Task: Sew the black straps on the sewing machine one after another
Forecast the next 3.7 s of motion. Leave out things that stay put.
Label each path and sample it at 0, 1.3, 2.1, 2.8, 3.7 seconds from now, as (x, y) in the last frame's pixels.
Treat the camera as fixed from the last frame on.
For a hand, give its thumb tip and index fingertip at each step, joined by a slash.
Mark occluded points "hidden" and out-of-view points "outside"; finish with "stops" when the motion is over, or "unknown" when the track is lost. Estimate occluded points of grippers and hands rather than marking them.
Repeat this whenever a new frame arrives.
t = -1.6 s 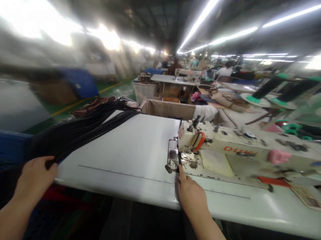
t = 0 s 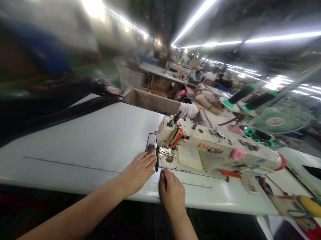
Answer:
black strap: (157, 157) (156, 137) (152, 131) (149, 125) (157, 166)
small thread snips: (164, 179) (163, 180) (162, 181) (161, 182) (178, 188)
left hand: (155, 170)/(158, 160) (152, 154)/(157, 152) (159, 142)/(163, 138) (151, 149)/(153, 149) (155, 169)/(158, 160)
right hand: (165, 176)/(162, 171) (165, 178)/(162, 173) (165, 181)/(162, 175) (164, 182)/(162, 174) (174, 180)/(170, 177)

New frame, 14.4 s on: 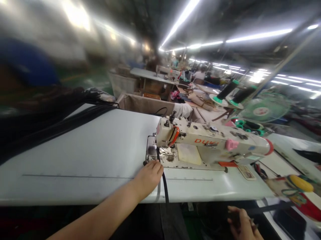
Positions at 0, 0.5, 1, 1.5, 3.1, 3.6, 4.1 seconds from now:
black strap: (160, 163) (157, 146) (155, 137) (155, 136) hidden (162, 114) (149, 123)
black strap: (258, 211) (215, 193) (182, 180) (176, 182) (158, 162) (158, 161) (160, 159)
small thread snips: (252, 225) hidden hidden hidden (163, 176) (161, 173) (162, 168)
left hand: (157, 170)/(162, 167) (161, 171)/(162, 167) (160, 170)/(162, 167) (156, 163)/(160, 158) unknown

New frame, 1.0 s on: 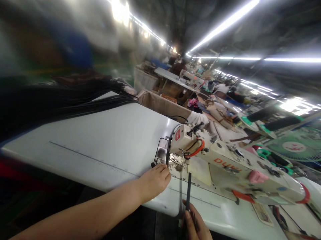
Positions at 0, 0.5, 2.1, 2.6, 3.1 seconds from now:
black strap: (169, 142) (169, 141) hidden (180, 120) (166, 126)
black strap: (188, 197) (182, 196) (166, 169) (166, 167) (171, 167)
small thread snips: hidden hidden (168, 185) (167, 180) (171, 177)
left hand: (167, 178)/(169, 175) (164, 168)/(169, 165) unknown
right hand: (186, 211)/(184, 202) (180, 205)/(175, 196) (168, 184)/(166, 172) (167, 182)/(167, 171) (174, 179)/(171, 175)

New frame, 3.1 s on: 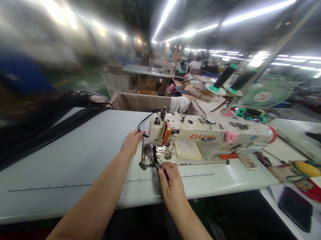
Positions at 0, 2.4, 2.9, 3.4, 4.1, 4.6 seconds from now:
black strap: (142, 121) hidden hidden (18, 154) hidden hidden
black strap: (155, 159) (154, 147) (154, 147) (154, 149) (155, 157) (157, 168)
small thread snips: (158, 168) hidden hidden hidden (155, 176) (168, 173)
right hand: (161, 169)/(158, 166) (159, 170)/(155, 158) (158, 169)/(155, 158) (158, 170)/(155, 158) (157, 176)/(156, 161) (166, 171)/(164, 164)

